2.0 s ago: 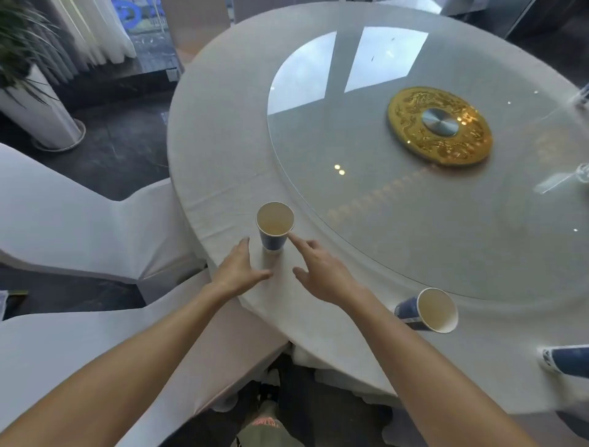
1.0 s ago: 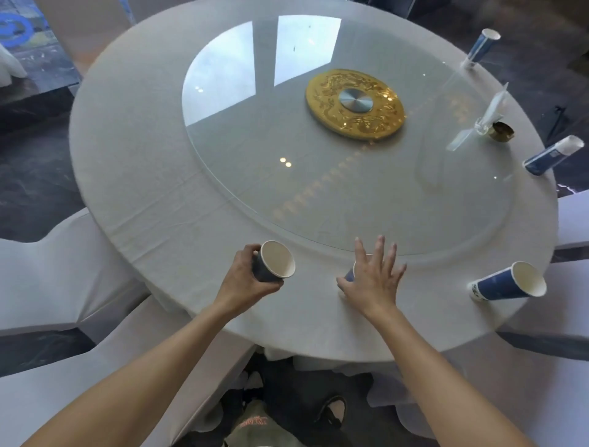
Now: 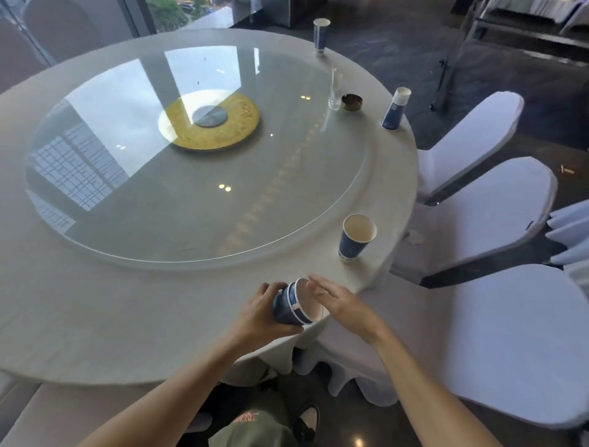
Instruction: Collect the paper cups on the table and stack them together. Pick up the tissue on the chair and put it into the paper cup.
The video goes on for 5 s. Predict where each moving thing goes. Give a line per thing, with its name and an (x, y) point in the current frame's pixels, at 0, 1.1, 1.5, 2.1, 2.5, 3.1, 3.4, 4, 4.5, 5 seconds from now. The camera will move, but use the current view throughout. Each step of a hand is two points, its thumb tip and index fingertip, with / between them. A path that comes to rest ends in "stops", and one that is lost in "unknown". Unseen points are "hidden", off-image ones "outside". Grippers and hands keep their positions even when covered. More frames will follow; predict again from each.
blue paper cup: (283, 307) (328, 254) (376, 261) (442, 305) (420, 317) (368, 320) (362, 324) (400, 310) (469, 287) outside
blue paper cup: (299, 301) (343, 242) (394, 253) (462, 298) (433, 313) (374, 316) (368, 321) (409, 305) (487, 281) outside
blue paper cup: (355, 237) (375, 245) (436, 249) (444, 297) (416, 323) (367, 325) (361, 330) (400, 314) (455, 285) (557, 294)
crumpled white tissue: hidden (380, 329) (380, 329) (380, 329) (380, 329) (380, 329) (394, 322) (425, 307) (480, 273) hidden
left hand: (301, 329)/(290, 287) (346, 273)/(335, 251) (390, 280)/(375, 260) (449, 328)/(422, 295) (430, 341)/(407, 309) (380, 336)/(360, 315) (373, 341)/(353, 321) (411, 330)/(389, 304) (479, 309)/(455, 277) outside/(571, 297)
right hand: (305, 290)/(306, 277) (380, 232)/(399, 220) (451, 235)/(469, 226) (459, 286)/(451, 277) (418, 311)/(412, 306) (380, 336)/(378, 311) (386, 352)/(376, 340) (434, 309)/(432, 308) (492, 278)/(486, 276) outside/(585, 318)

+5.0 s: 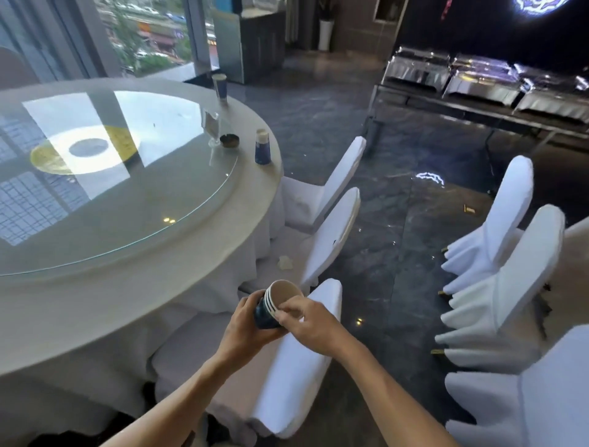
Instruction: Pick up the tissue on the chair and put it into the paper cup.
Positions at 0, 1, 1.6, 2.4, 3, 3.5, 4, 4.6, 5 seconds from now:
blue paper cup: (264, 314) (313, 241) (308, 217) (277, 239) (277, 257) (287, 240) (294, 199) (336, 167) (344, 155)
blue paper cup: (271, 305) (316, 234) (308, 212) (277, 235) (276, 253) (286, 236) (294, 195) (335, 164) (343, 152)
blue paper cup: (283, 297) (320, 228) (309, 205) (271, 228) (270, 247) (282, 230) (292, 188) (333, 157) (343, 146)
crumpled white tissue: hidden hidden hidden (275, 230) (273, 250) (285, 232) (296, 190) hidden hidden
crumpled white tissue: (285, 263) (285, 263) (285, 263) (285, 263) (285, 263) (297, 240) (292, 170) (338, 160) hidden
left hand: (289, 332)/(275, 295) (338, 242)/(312, 229) (325, 214)/(299, 208) (287, 229)/(264, 234) (285, 248)/(264, 253) (297, 232)/(275, 233) (307, 193)/(284, 191) (348, 165)/(328, 160) (357, 154)/(336, 150)
right hand: (277, 312)/(273, 313) (330, 234)/(326, 238) (318, 198)/(311, 198) (294, 233)/(277, 228) (296, 267)/(280, 269) (297, 237)/(297, 238) (294, 167)/(297, 169) (339, 151)/(339, 156) (351, 135)/(352, 155)

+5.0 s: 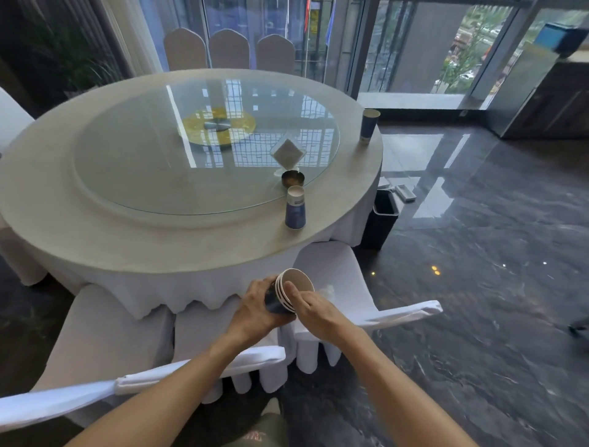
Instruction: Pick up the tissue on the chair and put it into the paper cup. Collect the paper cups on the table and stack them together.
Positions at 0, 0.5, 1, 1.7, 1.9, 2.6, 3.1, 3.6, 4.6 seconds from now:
blue paper cup: (274, 299) (293, 267) (278, 267) (291, 287) (293, 290) (298, 242) (282, 248) (271, 250) (298, 205)
blue paper cup: (281, 293) (298, 264) (281, 263) (294, 284) (296, 287) (301, 238) (286, 244) (275, 246) (288, 192)
blue paper cup: (294, 285) (307, 257) (287, 255) (299, 277) (301, 280) (305, 230) (292, 237) (280, 237) (283, 184)
blue paper cup: (295, 208) (295, 208) (295, 208) (295, 208) (295, 208) (295, 208) (295, 208) (295, 208) (351, 228)
crumpled white tissue: (327, 293) (327, 293) (327, 293) (327, 293) (328, 311) (309, 224) (292, 232) (280, 235) (283, 183)
left hand: (297, 317)/(282, 280) (311, 279)/(294, 254) (295, 271)/(275, 255) (306, 289)/(288, 276) (309, 293)/(291, 278) (315, 247)/(297, 228) (299, 252)/(281, 236) (290, 251)/(268, 237) (302, 192)/(280, 192)
right hand: (287, 282)/(281, 310) (309, 251)/(312, 273) (325, 265)/(328, 245) (328, 305)/(322, 296) (330, 312)/(330, 312) (309, 229)/(312, 228) (302, 224)/(292, 229) (296, 211)/(277, 185) (363, 229)/(361, 232)

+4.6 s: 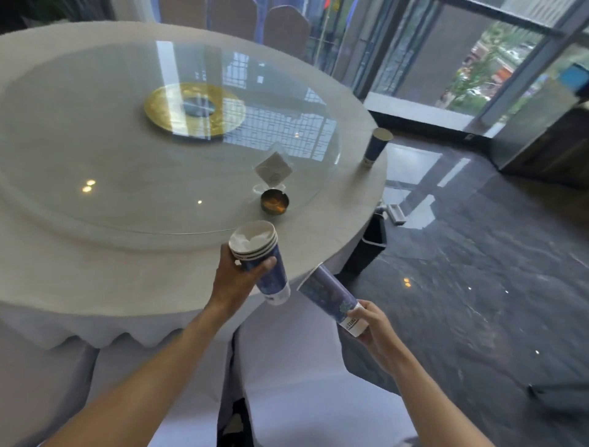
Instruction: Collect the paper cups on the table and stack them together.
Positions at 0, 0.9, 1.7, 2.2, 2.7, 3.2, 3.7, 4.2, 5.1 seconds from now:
blue paper cup: (268, 273) (530, 349) outside (552, 277) (495, 232) (449, 196) (409, 150) (410, 132) (410, 105)
blue paper cup: (256, 253) (511, 310) outside (550, 272) (493, 222) (444, 180) (408, 148) (409, 130) (410, 103)
blue paper cup: (252, 239) (485, 288) (576, 331) (539, 264) (472, 234) (440, 186) (402, 142) (372, 125) (403, 99)
blue paper cup: (333, 299) (518, 402) outside (551, 297) (482, 249) (446, 203) (407, 160) (378, 142) (412, 116)
blue paper cup: (376, 147) (376, 147) (376, 147) (376, 147) (376, 147) (376, 147) (376, 147) (376, 142) (408, 139)
crumpled white tissue: (250, 241) (568, 338) outside outside (506, 226) (462, 177) (417, 131) (384, 118) (410, 95)
left hand: (275, 262)/(247, 244) (552, 339)/(496, 300) outside (553, 264)/(546, 262) (468, 236)/(475, 230) (445, 185)/(435, 184) (417, 150)/(397, 140) (388, 133)/(368, 126) (421, 107)/(404, 101)
right hand: (348, 315)/(345, 309) outside/(540, 421) outside (570, 311)/(551, 300) (481, 248)/(478, 251) (457, 177)/(445, 184) (416, 129)/(403, 139) (383, 143)/(380, 130) (413, 137)/(412, 126)

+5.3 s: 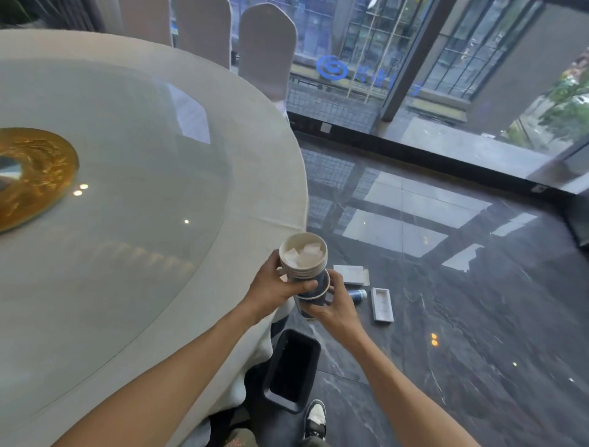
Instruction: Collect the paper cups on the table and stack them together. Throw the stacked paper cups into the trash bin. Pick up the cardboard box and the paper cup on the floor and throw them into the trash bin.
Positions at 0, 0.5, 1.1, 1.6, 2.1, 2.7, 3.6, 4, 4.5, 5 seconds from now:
blue paper cup: (303, 253) (314, 321) (299, 373) (306, 364) (306, 364) (306, 364) hidden hidden hidden hidden
blue paper cup: (314, 297) (310, 346) hidden hidden hidden hidden hidden hidden hidden hidden
crumpled white tissue: (303, 255) (315, 324) (297, 377) (296, 368) hidden hidden hidden hidden hidden hidden
left hand: (316, 290)/(300, 255) (300, 317)/(311, 313) (289, 371)/(290, 365) (281, 374)/(283, 368) (332, 334)/(322, 316) (420, 320)/(398, 285) (433, 257)/(408, 239) (417, 254)/(394, 238) (378, 266)/(365, 253) (355, 279)/(351, 264)
right hand: (302, 305)/(318, 274) (316, 349)/(318, 319) (306, 384)/(304, 374) (302, 387)/(303, 380) (352, 354)/(355, 341) (434, 332)/(445, 302) (448, 268)/(455, 254) (436, 269)/(441, 253) (390, 282)/(397, 271) (385, 300)/(390, 296)

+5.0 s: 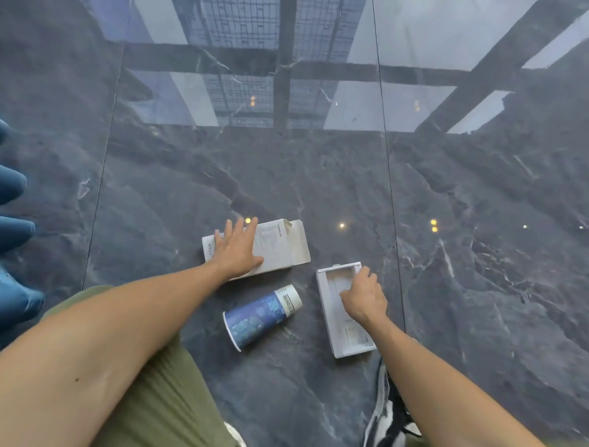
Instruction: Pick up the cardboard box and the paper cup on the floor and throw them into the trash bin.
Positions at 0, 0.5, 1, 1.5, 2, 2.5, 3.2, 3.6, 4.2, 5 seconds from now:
blue paper cup: (261, 317) (261, 317) (261, 317) (261, 317) (252, 328) (284, 320) hidden hidden hidden hidden
white cardboard box with flap: (259, 249) (263, 259) (256, 233) (242, 207) (242, 198) (276, 196) hidden hidden hidden hidden
white cardboard box tray: (345, 310) (346, 289) (276, 258) (253, 245) (258, 229) (293, 237) hidden hidden hidden hidden
left hand: (262, 258)/(250, 218) (267, 261)/(243, 241) (268, 229)/(259, 229) (249, 232)/(238, 227) (261, 213)/(240, 207) (294, 223)/(264, 210) unknown
right hand: (351, 293)/(362, 276) (366, 271)/(375, 273) (299, 239)/(301, 239) (300, 258)/(302, 248) (274, 341)/(259, 298) (283, 349)/(297, 316) unknown

